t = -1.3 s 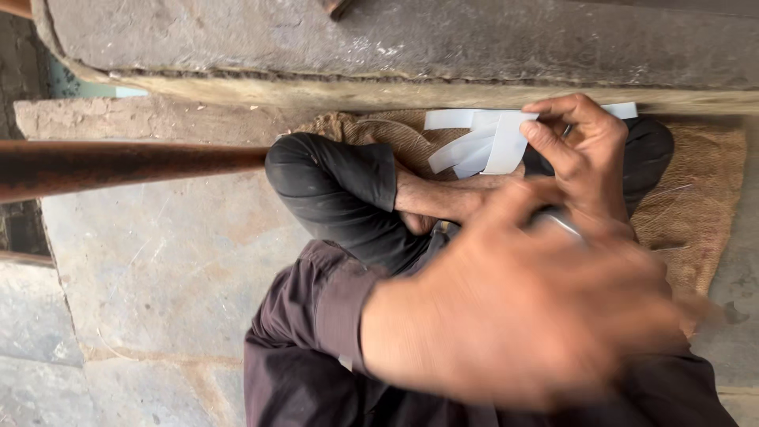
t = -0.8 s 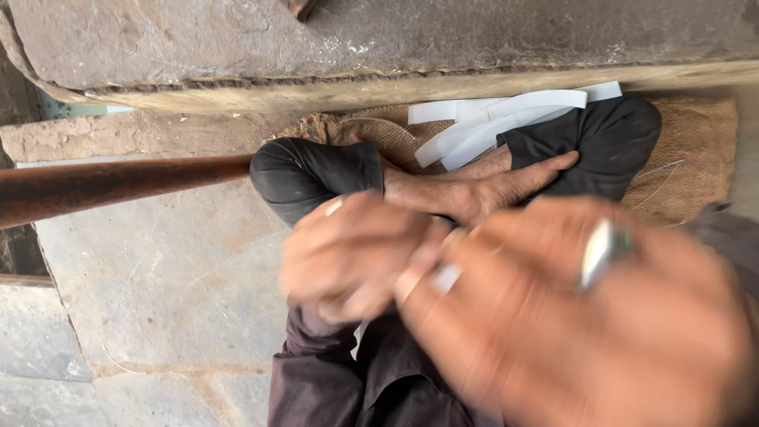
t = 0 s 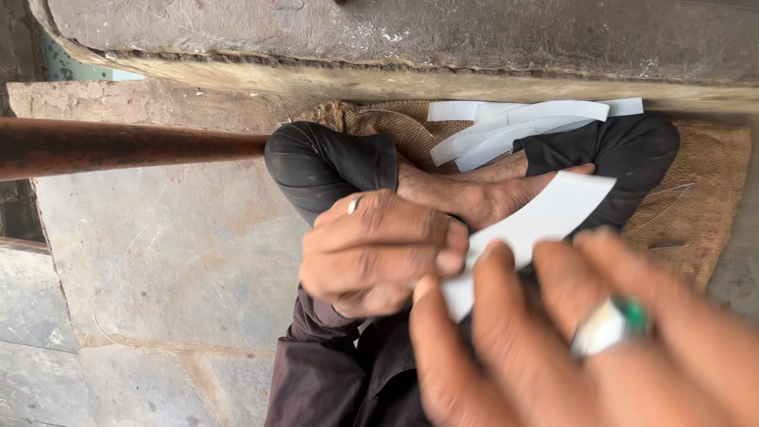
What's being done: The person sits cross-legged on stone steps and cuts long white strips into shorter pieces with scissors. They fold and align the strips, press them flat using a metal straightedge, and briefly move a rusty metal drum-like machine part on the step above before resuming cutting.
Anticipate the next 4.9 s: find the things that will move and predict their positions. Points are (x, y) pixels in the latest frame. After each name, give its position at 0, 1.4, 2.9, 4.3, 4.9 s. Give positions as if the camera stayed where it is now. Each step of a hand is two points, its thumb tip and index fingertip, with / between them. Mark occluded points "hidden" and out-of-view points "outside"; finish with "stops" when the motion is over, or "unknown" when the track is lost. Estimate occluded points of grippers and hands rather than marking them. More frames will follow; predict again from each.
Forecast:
white plastic strip: (528, 231) (479, 183) (544, 194) hidden (493, 185)
left hand: (408, 287)/(435, 253) (459, 131)/(465, 116) (551, 181)/(550, 109) outside (496, 164)/(501, 149)
right hand: (478, 338)/(440, 288) (484, 133)/(488, 123) (578, 160)/(594, 161) (550, 157)/(561, 128) (515, 163)/(521, 153)

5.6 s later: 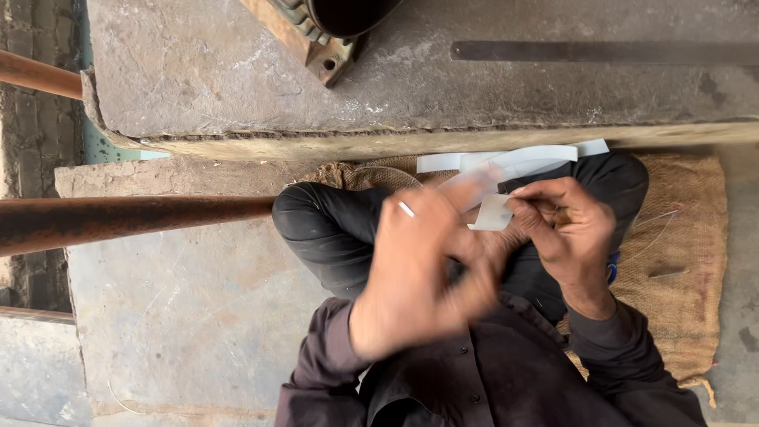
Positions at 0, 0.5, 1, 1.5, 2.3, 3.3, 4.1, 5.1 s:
white plastic strip: (492, 213) (484, 220) (479, 220) (478, 225) (477, 229) (470, 198) (397, 109) (402, 102)
long metal straightedge: (607, 52) (607, 52) (607, 52) (607, 52) (607, 52) (607, 52) (607, 52) (555, 81)
left hand: (495, 259)/(493, 180) (474, 203)/(476, 190) (474, 201)/(473, 183) (475, 196)/(473, 185) (471, 199)/(473, 189) (467, 200)/(465, 188) (453, 139)/(442, 109) (478, 147)/(458, 99)
right hand: (517, 206)/(523, 196) (501, 198)/(503, 190) (493, 204)/(494, 185) (491, 197)/(493, 184) (489, 194)/(491, 184) (483, 193)/(483, 189) (501, 108)/(500, 95) (455, 89)/(463, 82)

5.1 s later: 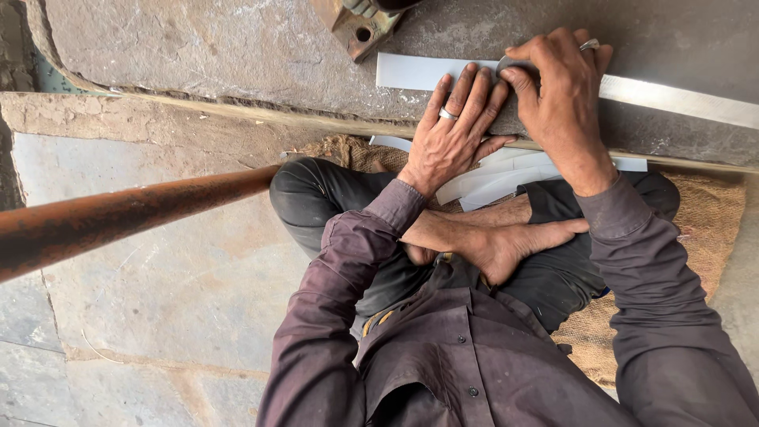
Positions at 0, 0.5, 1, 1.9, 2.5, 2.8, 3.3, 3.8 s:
white plastic strip: (436, 72) (443, 63) (439, 63) (441, 63) (440, 66) (440, 65) (441, 61) (441, 48)
long metal straightedge: (646, 95) (671, 74) (663, 85) (656, 79) (647, 91) (648, 95) (656, 101) (701, 83)
left hand: (515, 139)/(505, 81) (517, 131)/(504, 70) (506, 133)/(501, 78) (505, 132)/(499, 78) (500, 134)/(491, 75) (499, 133)/(491, 75) (502, 129)/(489, 69) (505, 112)/(492, 48)
right hand: (506, 69)/(516, 62) (519, 38)/(530, 30) (511, 57)/(523, 54) (510, 57)/(524, 49) (505, 76)/(518, 68) (503, 86)/(517, 76) (500, 81)/(515, 73) (528, 28)/(536, 14)

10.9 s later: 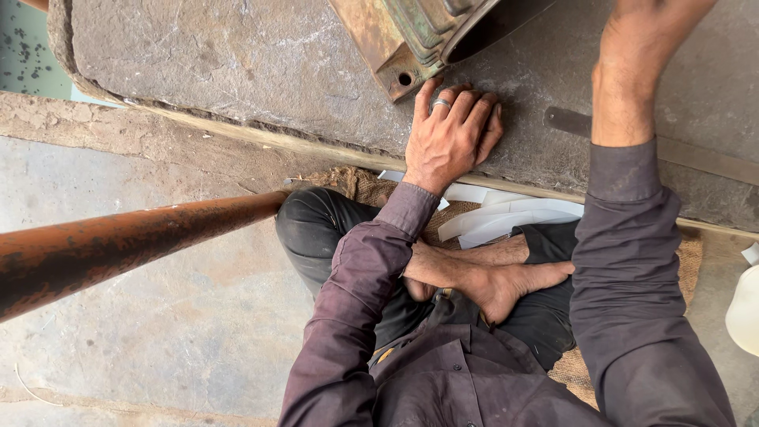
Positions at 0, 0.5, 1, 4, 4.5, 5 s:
left hand: (496, 112)/(488, 94) (495, 109)/(486, 94) (495, 110)/(487, 94) (488, 106)/(479, 90) (483, 108)/(474, 91) (480, 102)/(471, 86)

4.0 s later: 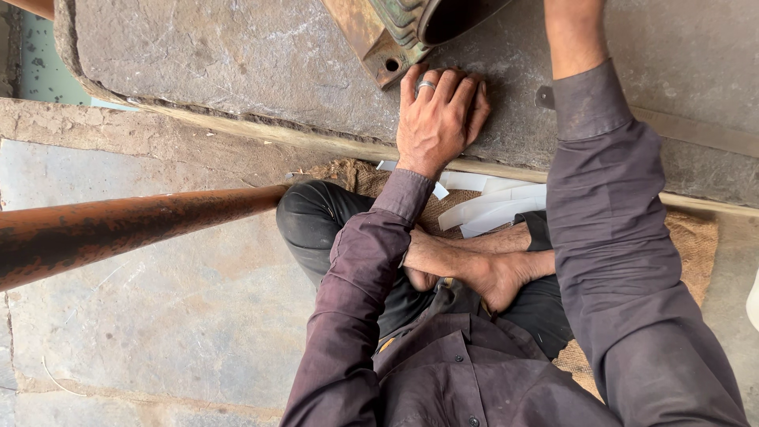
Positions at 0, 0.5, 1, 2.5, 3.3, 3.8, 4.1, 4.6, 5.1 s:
rusty finned metal motor housing: (406, 21) (406, 21) (406, 21) outside outside outside outside (441, 21) (367, 7)
left hand: (481, 92)/(471, 75) (476, 94)/(466, 77) (472, 88)/(463, 72) outside outside outside outside outside (190, 36)/outside

